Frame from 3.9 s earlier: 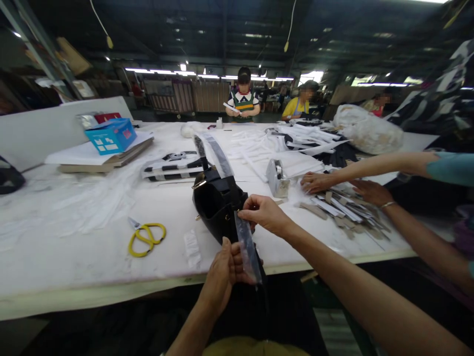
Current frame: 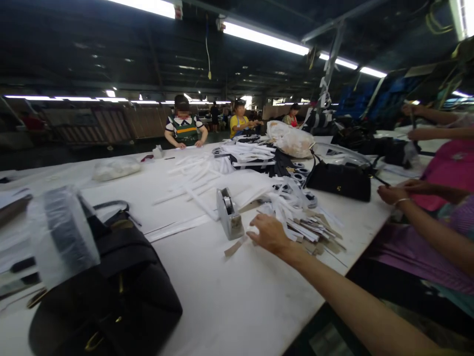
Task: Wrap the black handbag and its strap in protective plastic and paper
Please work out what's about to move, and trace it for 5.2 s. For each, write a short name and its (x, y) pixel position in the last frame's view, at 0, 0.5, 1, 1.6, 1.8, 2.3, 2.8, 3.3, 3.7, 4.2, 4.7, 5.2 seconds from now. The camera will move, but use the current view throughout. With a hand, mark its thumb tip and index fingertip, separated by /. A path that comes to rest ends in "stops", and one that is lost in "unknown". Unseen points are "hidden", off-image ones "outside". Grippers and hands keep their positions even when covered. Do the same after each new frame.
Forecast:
black handbag with strap: (107, 292) (107, 292) (107, 292) (107, 292) (107, 292) (107, 292) (107, 292) (107, 292) (123, 310) (77, 351) (73, 355) (81, 346)
clear plastic strap sleeve: hidden (251, 227) (241, 233) (230, 308) (228, 311) outside outside outside outside hidden outside outside
right hand: (251, 233)/(251, 226) (253, 224)/(252, 228) (246, 218)/(251, 215) (231, 264)/(238, 262) (229, 268)/(237, 265) outside/(133, 351) (122, 349)/(132, 339) outside outside/(157, 350) outside outside outside

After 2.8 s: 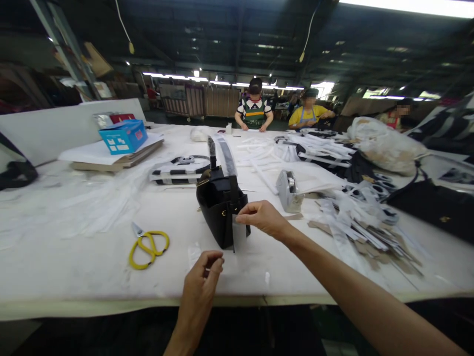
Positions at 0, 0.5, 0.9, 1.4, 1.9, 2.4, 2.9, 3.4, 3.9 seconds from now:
clear plastic strap sleeve: (239, 235) (236, 249) (224, 271) (204, 303) (212, 294) (206, 312) (210, 309) (216, 299) (217, 296)
left hand: (222, 259)/(223, 257) (235, 253)/(231, 263) (221, 261)/(219, 272) (216, 271)/(212, 279) (214, 285)/(216, 297) (216, 278)/(212, 285) (219, 279)/(221, 289) stops
right hand: (238, 220)/(239, 220) (242, 226)/(245, 235) (237, 237)/(242, 236) (226, 256)/(233, 258) (223, 254)/(228, 256) (227, 254)/(231, 258) (229, 250)/(233, 254) (227, 251)/(233, 256) (228, 256)/(233, 259)

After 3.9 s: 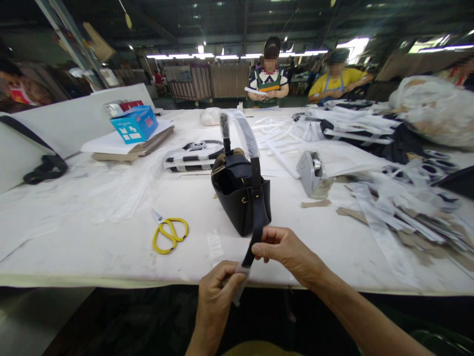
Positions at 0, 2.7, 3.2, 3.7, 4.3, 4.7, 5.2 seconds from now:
black handbag with strap: (241, 195) hidden hidden (242, 196) (239, 196) (238, 201) (234, 209)
clear plastic strap sleeve: (240, 285) hidden hidden (251, 257) (263, 280) (248, 260) (232, 281)
yellow-handled scissors: (169, 232) hidden hidden outside hidden hidden hidden

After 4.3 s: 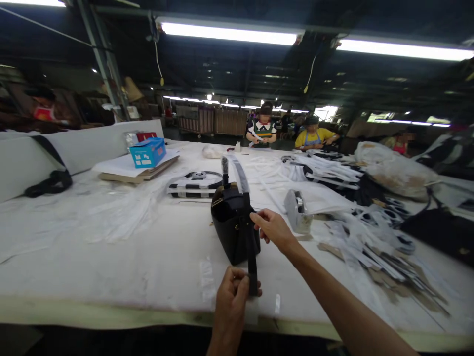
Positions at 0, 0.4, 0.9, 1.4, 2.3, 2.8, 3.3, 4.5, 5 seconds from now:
black handbag with strap: (235, 223) (233, 228) (230, 234) (231, 232) (232, 227) (232, 226) (234, 226) hidden hidden
clear plastic strap sleeve: (252, 303) (239, 284) (225, 302) (226, 297) (227, 287) (235, 255) (236, 285) hidden hidden
left hand: (248, 272)/(245, 281) (236, 268)/(233, 276) (233, 250)/(231, 257) (230, 245)/(230, 245) (230, 246)/(228, 254) (232, 266)/(239, 248) (233, 242)/(245, 260) unknown
right hand: (252, 214)/(254, 221) (240, 207)/(247, 217) (237, 218)/(239, 230) (237, 224)/(245, 242) (235, 246)/(234, 254) (234, 239)/(239, 252) (238, 237)/(243, 250) (311, 203)/(308, 208) (305, 200)/(306, 203)

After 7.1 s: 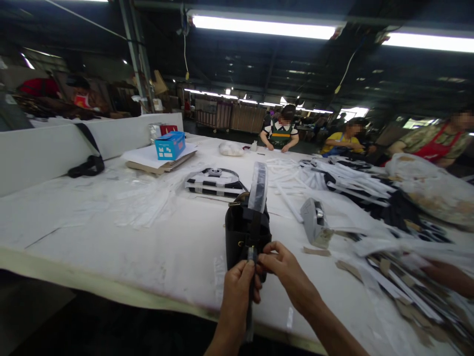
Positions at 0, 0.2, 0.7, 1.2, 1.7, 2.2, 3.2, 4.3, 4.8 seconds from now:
black handbag with strap: (247, 235) (248, 235) (251, 232) (249, 232) (251, 231) (254, 232) (256, 247) (260, 249) (260, 255)
clear plastic strap sleeve: (250, 295) (254, 296) (257, 295) (256, 284) (259, 292) (284, 291) hidden hidden (213, 235)
left hand: (254, 257)/(259, 273) (257, 257)/(261, 275) (249, 259)/(249, 274) (248, 256)/(249, 263) (250, 256)/(250, 265) (244, 255)/(251, 250) (286, 256)/(292, 250) (232, 229)/(235, 218) (238, 221)/(233, 208)
right hand: (259, 254)/(265, 254) (256, 253)/(267, 254) (254, 255)/(264, 254) (251, 262)/(260, 260) (253, 263)/(261, 261) (262, 246)/(268, 256) (287, 259)/(297, 232) (290, 267)/(301, 237) (285, 237)/(288, 219)

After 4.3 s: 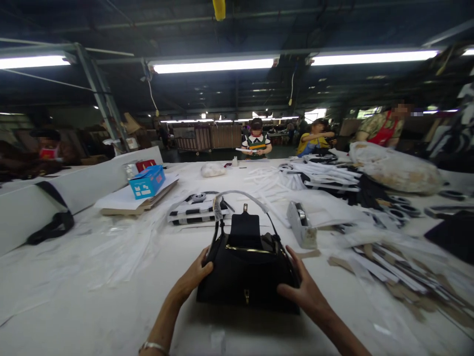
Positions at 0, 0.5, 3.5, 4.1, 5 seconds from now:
black handbag with strap: (248, 272) (249, 279) (251, 274) (253, 281) (249, 281)
white protective paper sheet: hidden hidden (270, 223) (250, 258) (245, 269)
left hand: (213, 259)/(220, 244) (222, 248)/(217, 234) (250, 284)/(250, 284) (218, 275)/(236, 265) (215, 303)/(233, 291)
right hand: (280, 283)/(287, 246) (269, 251)/(270, 231) (291, 240)/(283, 247) (293, 267)/(286, 275) (272, 331)/(250, 280)

